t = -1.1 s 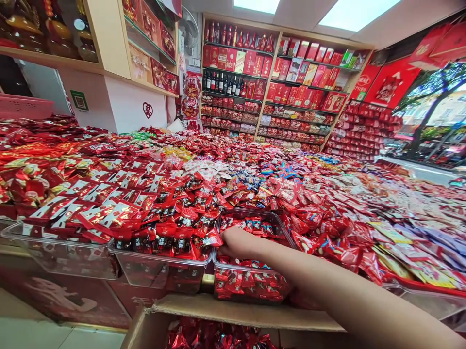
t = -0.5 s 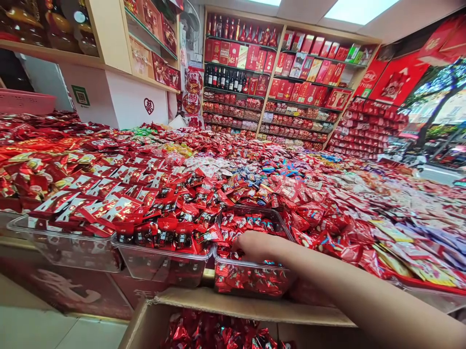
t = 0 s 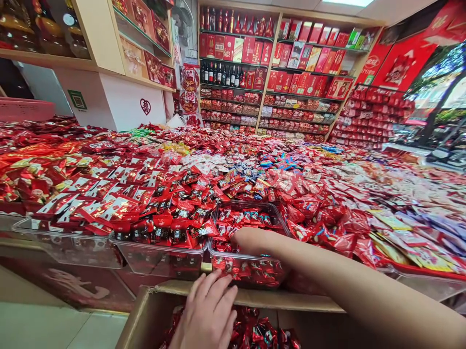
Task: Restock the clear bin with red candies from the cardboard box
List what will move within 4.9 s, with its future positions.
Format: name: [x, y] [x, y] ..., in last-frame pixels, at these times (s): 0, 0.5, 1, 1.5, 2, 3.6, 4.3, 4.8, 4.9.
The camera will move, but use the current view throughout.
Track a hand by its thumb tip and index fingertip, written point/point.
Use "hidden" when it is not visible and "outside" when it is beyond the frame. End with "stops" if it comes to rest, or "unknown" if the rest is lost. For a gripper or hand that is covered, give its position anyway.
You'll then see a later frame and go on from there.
red wrapped candy: hidden hidden hidden hidden hidden hidden [244, 331] [246, 341] [254, 318]
left hand: [233, 311]/[241, 291] [231, 307]/[239, 286] [232, 311]/[238, 288] [233, 313]/[239, 290] [232, 314]/[239, 290] outside [246, 337]/[250, 337] [239, 334]/[244, 338] [236, 331]/[244, 336]
right hand: [240, 258]/[235, 251] [238, 263]/[237, 257] [235, 246]/[239, 245] [248, 250]/[252, 250] [237, 243]/[236, 241] outside outside/[253, 338] outside/[249, 340] [266, 321]/[258, 305]

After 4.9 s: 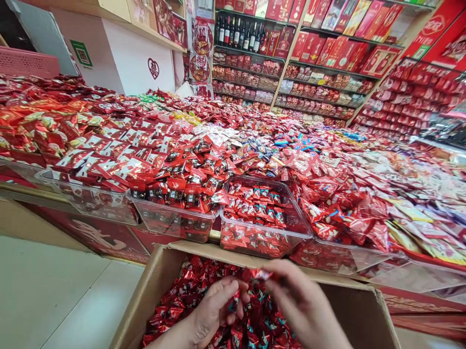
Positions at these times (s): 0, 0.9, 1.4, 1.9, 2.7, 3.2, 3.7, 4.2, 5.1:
red wrapped candy: [234, 301] [241, 310] [239, 313] hidden hidden hidden hidden [242, 301] [251, 300]
left hand: [239, 284]/[246, 289] [248, 313]/[249, 305] [248, 325]/[253, 312] [252, 333]/[256, 318] [251, 333]/[255, 319] [248, 334]/[255, 320] unknown
right hand: [271, 279]/[264, 265] [246, 223]/[242, 224] [243, 215]/[245, 213] [256, 227]/[252, 228] [245, 219]/[241, 219] [239, 218]/[234, 215] [234, 218]/[232, 216] [246, 202]/[243, 204] [263, 291]/[259, 288]

